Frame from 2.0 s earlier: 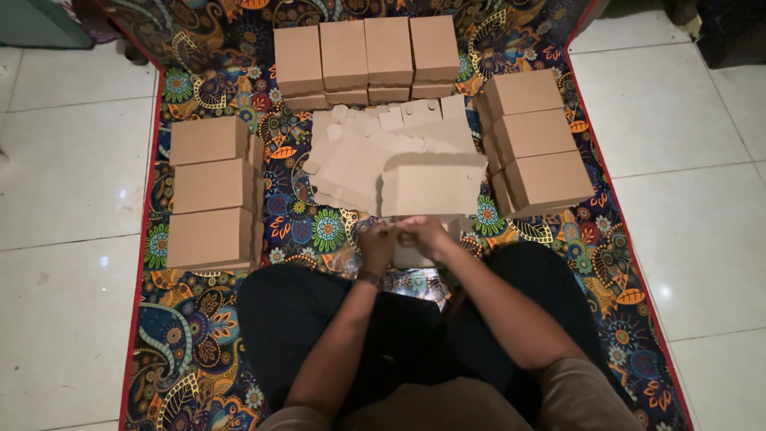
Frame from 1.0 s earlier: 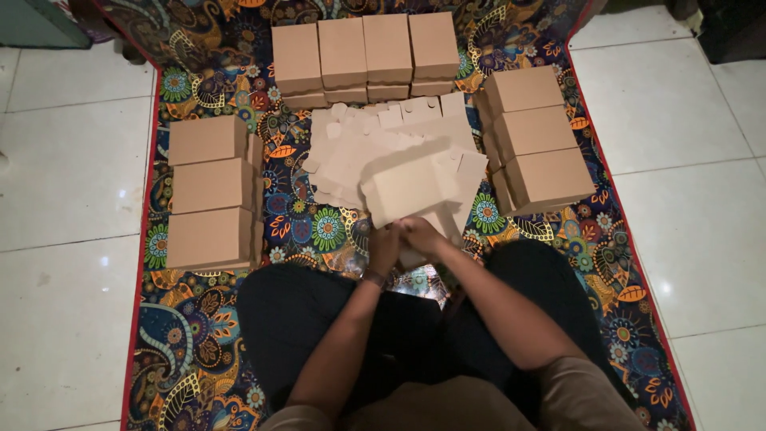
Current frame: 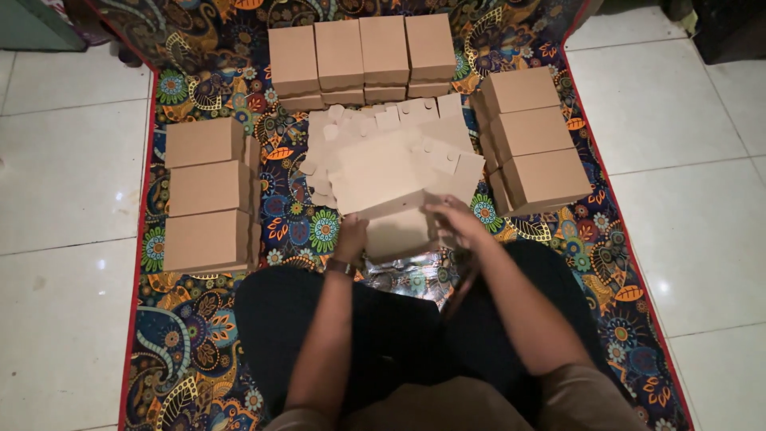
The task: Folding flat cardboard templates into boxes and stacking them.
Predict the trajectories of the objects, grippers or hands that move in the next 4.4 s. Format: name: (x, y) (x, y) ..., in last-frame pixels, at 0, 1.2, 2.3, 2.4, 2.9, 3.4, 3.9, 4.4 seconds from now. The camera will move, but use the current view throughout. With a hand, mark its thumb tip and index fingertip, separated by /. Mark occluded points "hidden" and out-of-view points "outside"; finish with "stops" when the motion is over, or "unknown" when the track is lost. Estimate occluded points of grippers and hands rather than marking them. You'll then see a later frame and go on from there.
brown cardboard box with scalloped lid: (388, 200) (362, 188) (368, 214) stops
left hand: (369, 221)/(367, 222) (399, 211)/(403, 205) (405, 232)/(403, 224) (404, 229)/(399, 220) (403, 228)/(398, 220) (399, 227)/(399, 226) stops
right hand: (424, 204)/(433, 199) (398, 224)/(396, 219) (407, 223)/(412, 226) stops

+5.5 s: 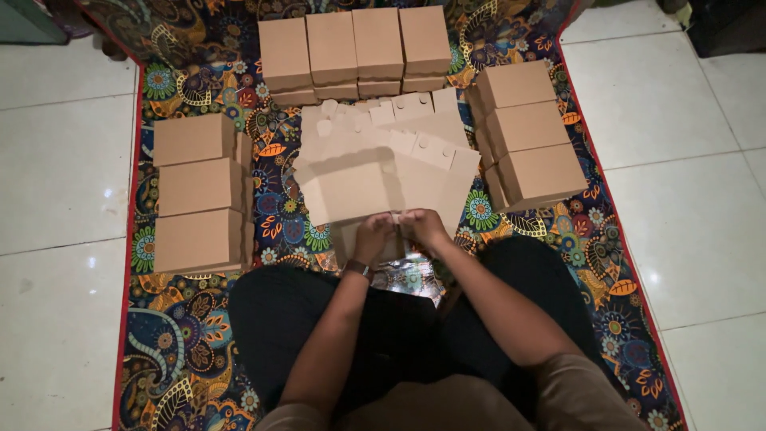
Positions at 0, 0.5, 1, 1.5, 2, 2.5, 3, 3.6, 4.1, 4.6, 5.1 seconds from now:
brown cardboard box with scalloped lid: (357, 208) (364, 207) (381, 198) (395, 201) (400, 197) (397, 197) (397, 199) (399, 195) (407, 206) (411, 208) (383, 211)
left hand: (389, 222)/(389, 215) (398, 222)/(400, 220) (352, 201)/(302, 185) (391, 202)/(388, 194) (393, 202)/(395, 204) (383, 205)/(384, 206) (382, 203)/(383, 205) (404, 207)/(399, 204) (396, 208)/(379, 200) (391, 209)/(386, 197) (333, 195)/(330, 184)
right hand: (403, 215)/(402, 217) (395, 223)/(397, 226) (416, 205)/(418, 210) (378, 201)/(394, 206) (396, 210)/(399, 207) (391, 211)/(393, 208) (388, 209)/(391, 208) (397, 206)/(401, 202) (395, 215)/(395, 218) (398, 220)/(402, 224) (428, 190)/(427, 182)

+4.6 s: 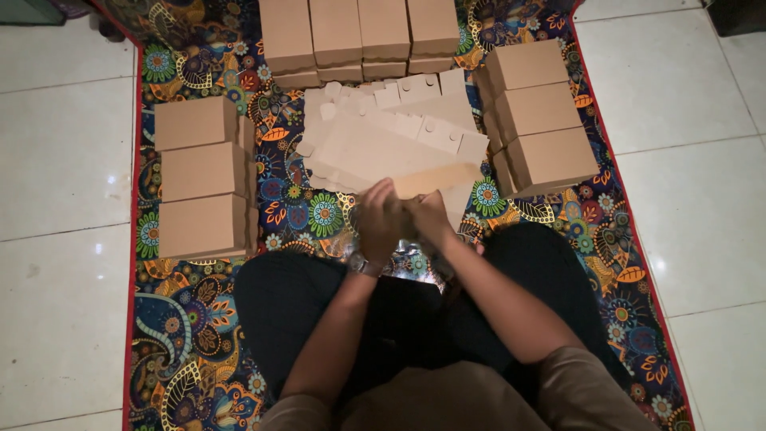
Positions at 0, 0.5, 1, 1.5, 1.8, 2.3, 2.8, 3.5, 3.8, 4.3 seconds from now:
brown cardboard box with scalloped lid: (419, 195) (390, 198) (366, 193) (366, 194) (367, 192) (362, 197) (364, 195) (354, 209) (351, 211) (372, 214)
left hand: (399, 196)/(393, 184) (340, 182)/(336, 171) (388, 194)/(379, 195) (397, 201)/(397, 193) (395, 199)/(393, 192) (392, 197)/(384, 187) (399, 201)/(391, 183) (385, 196)/(385, 201) (380, 194)/(382, 202) (367, 193)/(365, 190)
right hand: (406, 207)/(410, 211) (436, 176)/(435, 168) (398, 192)/(396, 193) (402, 192)/(404, 190) (402, 191)/(405, 189) (401, 194)/(400, 189) (393, 197)/(395, 187) (392, 210)/(392, 191) (388, 214)/(388, 195) (411, 201)/(416, 174)

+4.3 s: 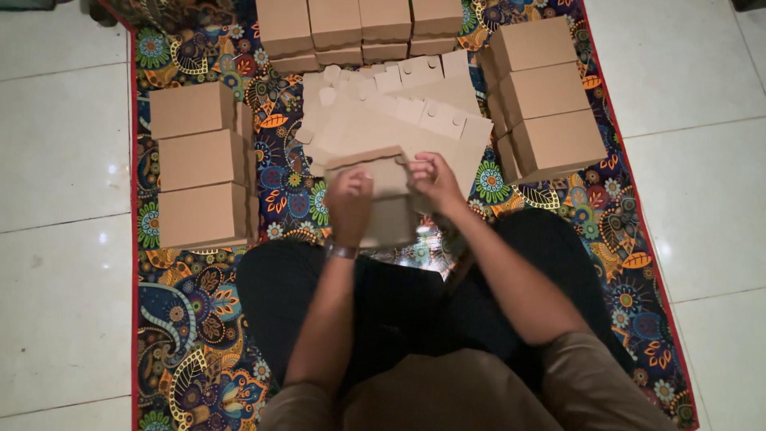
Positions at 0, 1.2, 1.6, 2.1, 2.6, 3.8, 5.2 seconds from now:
brown cardboard box with scalloped lid: (373, 195) (399, 180) (399, 188) (401, 190) (401, 193) (398, 190) outside
left hand: (367, 174)/(366, 170) (363, 188)/(364, 155) (359, 191)/(365, 170) (367, 186)/(373, 182) (367, 199)/(378, 177) (376, 216)/(384, 178) (340, 150)/(333, 142)
right hand: (413, 182)/(419, 153) (442, 172)/(434, 158) (440, 174)/(425, 155) (446, 194)/(421, 171) (444, 204)/(420, 171) (421, 213)/(408, 175) (330, 5)/(344, 13)

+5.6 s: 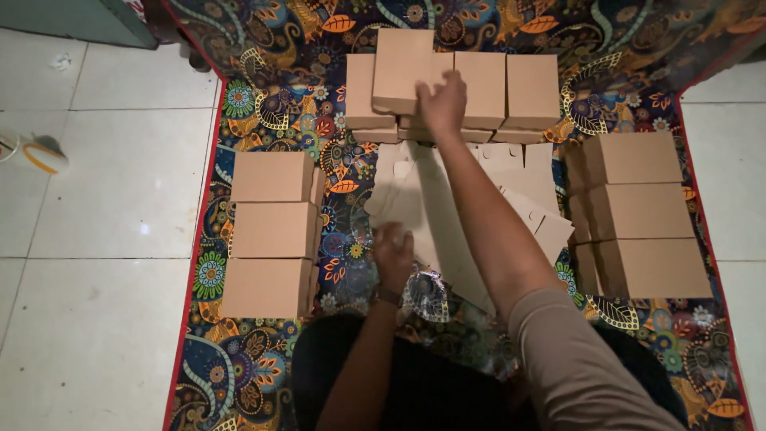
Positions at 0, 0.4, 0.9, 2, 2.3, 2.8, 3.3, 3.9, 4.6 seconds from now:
flat die-cut cardboard box template: (464, 226) (464, 226) (464, 226) (465, 236) (473, 248) (476, 267) (451, 244) (459, 277) (643, 241)
left hand: (410, 236)/(403, 226) (410, 235)/(404, 227) (415, 237)/(408, 227) (429, 277)/(419, 248) (427, 279)/(413, 257) (428, 297)/(413, 288) (414, 281)/(407, 268) (428, 285)/(425, 272) (476, 322)/(476, 287)
right hand: (418, 86)/(440, 76) (341, 131)/(328, 120) (349, 119)/(346, 114) (528, 281)/(541, 278) (536, 279)/(546, 272) (564, 285)/(563, 288) (524, 310)/(539, 305) (515, 318)/(524, 316) (663, 289)/(660, 295)

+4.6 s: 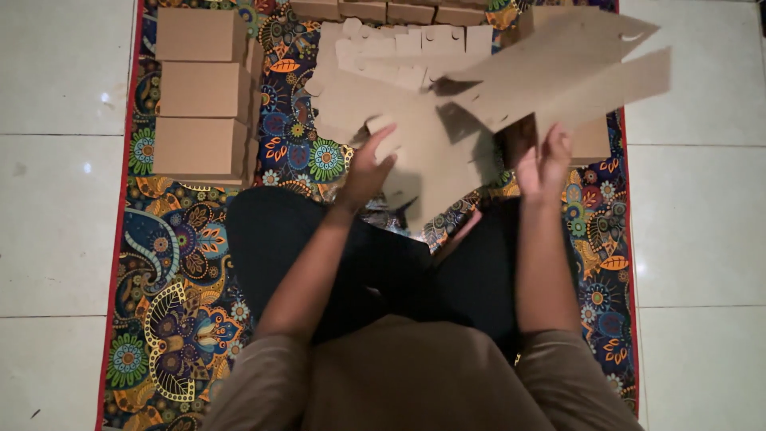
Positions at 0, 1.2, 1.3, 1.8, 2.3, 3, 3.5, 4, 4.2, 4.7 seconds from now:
flat die-cut cardboard box template: (545, 78) (390, 128) (393, 127) (386, 128) (385, 128) (392, 143) (400, 153) (391, 158) (391, 155) (397, 146)
left hand: (396, 160)/(397, 127) (400, 202)/(395, 199) (391, 191)/(392, 188) (362, 192)/(360, 193) (369, 182)/(374, 169) (376, 178)/(368, 170) (398, 168)/(392, 190) (371, 164)/(359, 167) (369, 161)/(357, 165) (367, 145)/(349, 152)
right hand: (560, 131)/(557, 137) (397, 177)/(400, 186) (391, 183)/(393, 189) (414, 203)/(413, 181) (411, 176)/(410, 173) (412, 190)/(415, 176) (429, 155)/(427, 156) (388, 195)/(397, 181) (409, 165)/(424, 151) (438, 159)/(446, 146)

